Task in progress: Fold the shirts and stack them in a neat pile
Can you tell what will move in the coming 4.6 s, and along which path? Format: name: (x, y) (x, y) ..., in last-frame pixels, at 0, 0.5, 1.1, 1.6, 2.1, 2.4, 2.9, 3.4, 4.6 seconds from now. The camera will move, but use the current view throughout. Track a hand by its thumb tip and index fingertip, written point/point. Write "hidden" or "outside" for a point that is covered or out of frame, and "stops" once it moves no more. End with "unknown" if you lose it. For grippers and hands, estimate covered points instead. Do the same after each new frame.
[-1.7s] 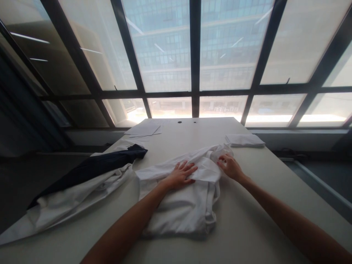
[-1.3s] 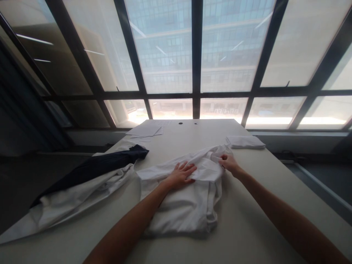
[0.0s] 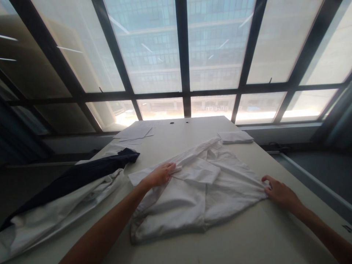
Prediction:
white long-sleeved shirt: (195, 188) (197, 194) (198, 192) (199, 192) (197, 194) (195, 194) (195, 196) (198, 197) (186, 182)
left hand: (169, 175)/(178, 164) (167, 153)/(170, 153) (185, 161)/(186, 155) (185, 161)/(186, 155) (181, 160)/(183, 156) (167, 166)/(168, 161) (140, 178)/(145, 164) (134, 170)/(139, 160) (148, 178)/(149, 171)
right hand: (267, 189)/(263, 184) (265, 208)/(259, 207) (215, 162)/(210, 156) (241, 164)/(241, 158) (223, 171)/(222, 162) (225, 171)/(223, 162) (225, 171)/(224, 163) (228, 170)/(224, 165) (190, 133)/(187, 130)

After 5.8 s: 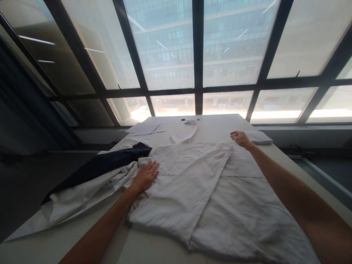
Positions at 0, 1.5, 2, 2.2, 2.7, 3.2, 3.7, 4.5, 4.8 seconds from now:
left hand: (157, 171)/(159, 164) (150, 215)/(158, 202) (167, 212)/(175, 205) (192, 212)/(200, 194) (195, 212)/(201, 190) (195, 212)/(201, 191) (180, 189)/(183, 175) unknown
right hand: (230, 135)/(230, 135) (223, 242)/(223, 250) (209, 218)/(199, 211) (191, 198)/(185, 181) (204, 165)/(204, 157) (212, 153)/(213, 147) (213, 153)/(213, 148) (197, 166)/(196, 158) (209, 155)/(212, 148)

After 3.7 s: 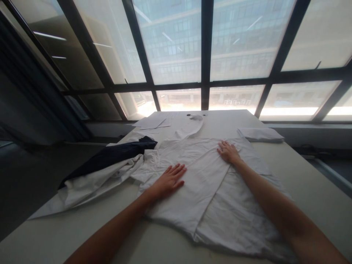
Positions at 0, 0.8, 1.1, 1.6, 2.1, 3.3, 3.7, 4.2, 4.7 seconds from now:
right hand: (218, 149)/(219, 143) (202, 161)/(201, 153) (214, 151)/(218, 144) (218, 150)/(220, 146) (218, 150)/(220, 146) (219, 150)/(219, 149) (220, 149)/(222, 145) (225, 148)/(227, 144) (225, 148)/(227, 145)

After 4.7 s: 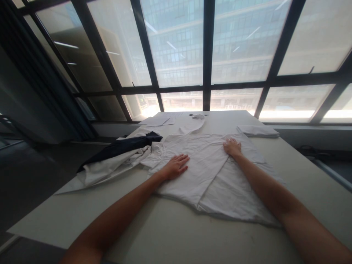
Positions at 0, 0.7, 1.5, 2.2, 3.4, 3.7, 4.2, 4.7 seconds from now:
right hand: (225, 142)/(226, 140) (225, 143)/(226, 140) (225, 143)/(226, 141) (203, 152)/(200, 145) (221, 144)/(224, 141) (220, 143)/(222, 140) (204, 179)/(203, 165) (239, 173)/(240, 162)

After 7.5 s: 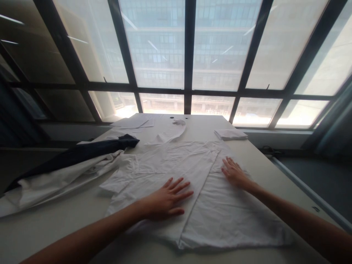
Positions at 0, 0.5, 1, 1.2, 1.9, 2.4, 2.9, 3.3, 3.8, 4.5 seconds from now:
white long-sleeved shirt: (190, 187) (194, 191) (196, 187) (197, 196) (192, 191) (193, 193) (192, 193) (191, 192) (192, 190) (193, 189)
right hand: (223, 168)/(224, 160) (234, 167)/(236, 161) unknown

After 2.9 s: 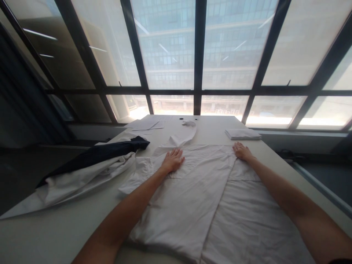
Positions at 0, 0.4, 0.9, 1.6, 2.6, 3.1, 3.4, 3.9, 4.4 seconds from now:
left hand: (184, 158)/(182, 152) (185, 159)/(186, 152) (176, 156)/(175, 151) (176, 157)/(176, 150) (183, 159)/(184, 154) (183, 160)/(185, 155) (187, 161)/(189, 155) (189, 165)/(190, 158) (189, 165)/(191, 158)
right hand: (234, 147)/(235, 144) (204, 150)/(204, 144) (206, 151)/(206, 147) (217, 149)/(218, 146) (229, 145)/(230, 146) (229, 150)/(230, 150) (219, 147)/(219, 143) (218, 147)/(218, 143) (225, 143)/(223, 137)

